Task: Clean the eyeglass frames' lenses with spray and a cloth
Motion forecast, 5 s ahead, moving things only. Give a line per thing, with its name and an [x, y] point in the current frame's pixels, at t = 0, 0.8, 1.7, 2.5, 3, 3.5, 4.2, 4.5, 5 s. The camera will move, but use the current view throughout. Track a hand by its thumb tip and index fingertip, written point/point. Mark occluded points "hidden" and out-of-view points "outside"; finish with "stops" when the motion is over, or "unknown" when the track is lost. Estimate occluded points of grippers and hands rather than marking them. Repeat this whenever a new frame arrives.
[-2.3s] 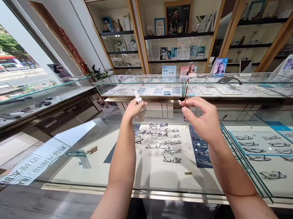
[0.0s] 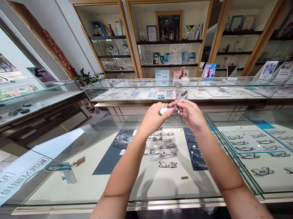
thin round metal-frame eyeglasses: [178, 103] [178, 103] [177, 103] [178, 103] [177, 101] [180, 98] [179, 99] stops
cream cleaning cloth: hidden hidden hidden [164, 118] [163, 121] [177, 127] [174, 121] [171, 125] [176, 117]
small white spray bottle: [163, 111] [144, 109] [145, 119] stops
left hand: [173, 106]/[165, 115] [147, 111]/[144, 113] [138, 104]/[135, 109] [166, 104]/[162, 106] [166, 103]/[161, 107] [173, 108]/[170, 109] [179, 116]/[180, 111] [181, 109]/[179, 106] [182, 112]/[179, 108]
right hand: [176, 103]/[174, 105] [178, 102]/[175, 104] [178, 102]/[176, 105] [174, 108]/[171, 110] [171, 106]/[169, 107] [177, 103]/[174, 103] [176, 102]/[174, 104] [174, 103]/[169, 103] [178, 101]/[174, 101]

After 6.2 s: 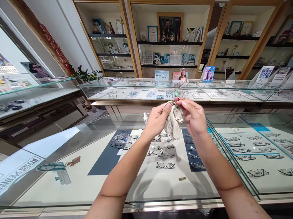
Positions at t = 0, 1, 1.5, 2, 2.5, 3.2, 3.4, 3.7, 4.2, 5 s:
thin round metal-frame eyeglasses: [180, 99] [173, 110] [174, 110] [171, 110] [171, 104] [174, 103] [171, 99] [166, 95] [167, 96] [172, 95]
cream cleaning cloth: [173, 120] [165, 121] [167, 114] [164, 116] [154, 109] [151, 109] [144, 107] [139, 106] [142, 106] [145, 105]
left hand: [174, 103]/[174, 114] [176, 108]/[170, 109] [178, 112]/[172, 107] [161, 97]/[164, 104] [173, 110]/[163, 100] [173, 108]/[158, 91] [166, 103]/[149, 90] [161, 99]/[143, 87] [163, 101]/[146, 89] [163, 100]/[152, 90]
right hand: [181, 102]/[178, 103] [172, 114]/[172, 120] [175, 113]/[174, 118] [175, 111]/[173, 116] [184, 106]/[183, 113] [198, 100]/[203, 104] [200, 100]/[199, 105] [184, 108]/[190, 91] [182, 107]/[189, 91] [187, 102]/[190, 89]

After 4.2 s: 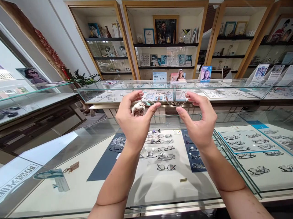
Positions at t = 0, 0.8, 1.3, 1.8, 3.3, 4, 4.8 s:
cream cleaning cloth: [138, 109] [142, 108] stops
left hand: [160, 103]/[142, 92] [160, 102]/[149, 93] [161, 102]/[150, 94] [162, 103]/[151, 95] [162, 104]/[150, 95] [161, 103]/[150, 96] [163, 104]/[148, 95]
right hand: [179, 108]/[185, 92] [184, 103]/[186, 90] stops

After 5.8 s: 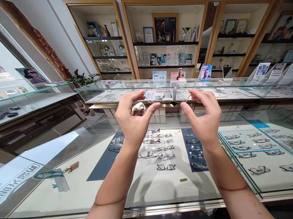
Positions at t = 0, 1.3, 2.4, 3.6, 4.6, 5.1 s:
thin round metal-frame eyeglasses: [167, 96] [166, 96] [160, 96] [167, 98] [166, 98] [170, 102]
cream cleaning cloth: [139, 109] [139, 109] [136, 109] [143, 113] [146, 116] [157, 126]
left hand: [159, 103]/[145, 91] [161, 102]/[144, 91] [157, 101]/[139, 91] [163, 106]/[142, 94] [163, 106]/[142, 93] [160, 102]/[153, 98]
right hand: [184, 103]/[187, 90] [181, 107]/[188, 91] [183, 102]/[179, 92] [191, 96]/[187, 99] [189, 97]/[185, 98] [178, 107]/[176, 101]

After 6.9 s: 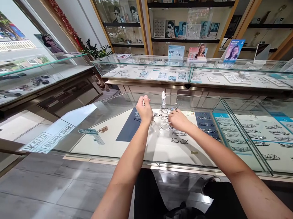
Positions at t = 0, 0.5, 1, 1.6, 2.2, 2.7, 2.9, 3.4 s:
cream cleaning cloth: [150, 119] [150, 119] [150, 119] [145, 104] [148, 106] [180, 112] stops
dark-framed eyeglasses: [165, 127] [165, 127] [164, 125] [163, 123] [170, 107] [192, 103] [186, 104] [182, 105]
left hand: [145, 94]/[149, 102] [145, 94]/[149, 102] [144, 95]/[148, 102] [146, 96]/[149, 103] [152, 100]/[152, 106] [189, 108]/[187, 108] stops
right hand: [171, 122]/[171, 124] [173, 121]/[173, 125] [170, 127]/[171, 129] [167, 121]/[169, 121] [176, 110]/[174, 109] [198, 110]/[193, 104] [196, 113]/[191, 105] [193, 118]/[191, 106]

